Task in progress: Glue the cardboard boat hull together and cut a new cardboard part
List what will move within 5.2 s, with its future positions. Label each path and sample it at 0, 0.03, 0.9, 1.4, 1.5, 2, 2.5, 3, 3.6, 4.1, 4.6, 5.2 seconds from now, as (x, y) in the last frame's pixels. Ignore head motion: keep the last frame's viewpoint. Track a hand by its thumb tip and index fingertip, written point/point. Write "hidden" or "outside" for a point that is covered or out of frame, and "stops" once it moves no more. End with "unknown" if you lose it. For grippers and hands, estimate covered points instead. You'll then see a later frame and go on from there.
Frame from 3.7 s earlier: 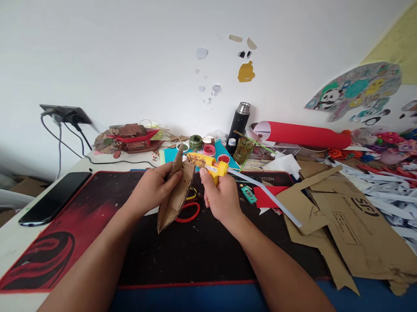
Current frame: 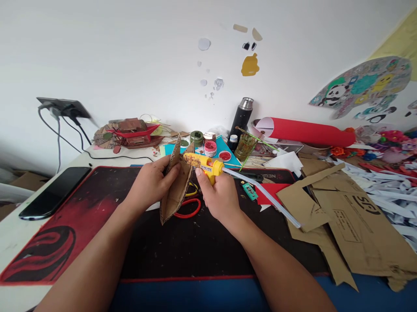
cardboard boat hull: (176, 184) (176, 184) (176, 183) (176, 183) (176, 183) (176, 183) (176, 185) (176, 186) (133, 156) (167, 178) (172, 180) (176, 187)
yellow hot glue gun: (205, 165) (205, 165) (203, 165) (202, 166) (201, 166) (202, 165) (205, 164) (207, 164) (211, 163) (186, 198) (183, 207) (173, 194)
left hand: (179, 166)/(177, 170) (179, 166)/(177, 170) (179, 165)/(177, 169) (178, 165)/(178, 166) (178, 165)/(177, 167) (178, 165)/(177, 168) (180, 166)/(179, 169) (182, 167)/(180, 172) (131, 139)/(132, 138) (168, 153)/(171, 158) (175, 156)/(169, 153) (185, 164)/(177, 162)

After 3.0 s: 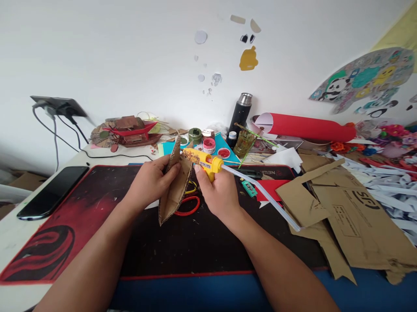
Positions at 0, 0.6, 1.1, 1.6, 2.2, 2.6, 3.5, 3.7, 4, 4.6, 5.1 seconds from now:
cardboard boat hull: (174, 184) (129, 154) (164, 176) (170, 178) (174, 185) (185, 191) (182, 200) (178, 201) (176, 201) (180, 206) (175, 206)
yellow hot glue gun: (205, 161) (209, 160) (183, 196) (181, 205) (175, 196) stops
left hand: (179, 165)/(179, 170) (127, 137)/(127, 136) (165, 150)/(168, 156) (173, 153)/(166, 151) (183, 162)/(175, 160) (191, 168)/(186, 167) (184, 164)/(183, 166) (184, 165)/(184, 167) (184, 164)/(185, 168) (187, 168)/(190, 171) (186, 166)/(190, 170)
right hand: (196, 166)/(198, 177) (204, 156)/(198, 171) (172, 174)/(176, 197) (181, 177)/(189, 206) (200, 157)/(189, 170) (193, 163)/(197, 171) (192, 164)/(194, 174) (190, 165)/(195, 176) (190, 166)/(194, 176) stops

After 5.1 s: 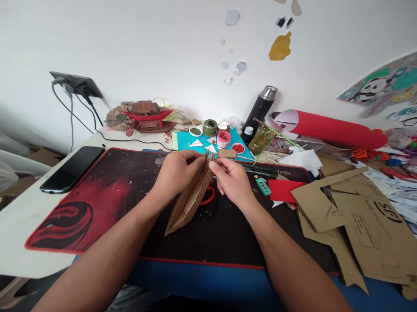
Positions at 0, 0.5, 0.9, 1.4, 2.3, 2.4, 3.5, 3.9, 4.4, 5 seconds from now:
cardboard boat hull: (192, 196) (195, 195) (197, 196) (199, 199) (201, 201) (202, 201) (203, 204) stops

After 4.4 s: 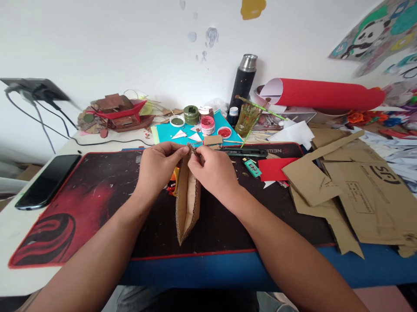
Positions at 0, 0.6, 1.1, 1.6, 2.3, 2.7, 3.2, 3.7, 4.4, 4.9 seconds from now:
left hand: (188, 148)/(189, 152) (188, 149)/(191, 154) (186, 151)/(193, 152) (186, 153)/(195, 151) stops
right hand: (193, 155)/(193, 160) (194, 156)/(196, 167) (194, 156)/(197, 168) (194, 158)/(197, 169) stops

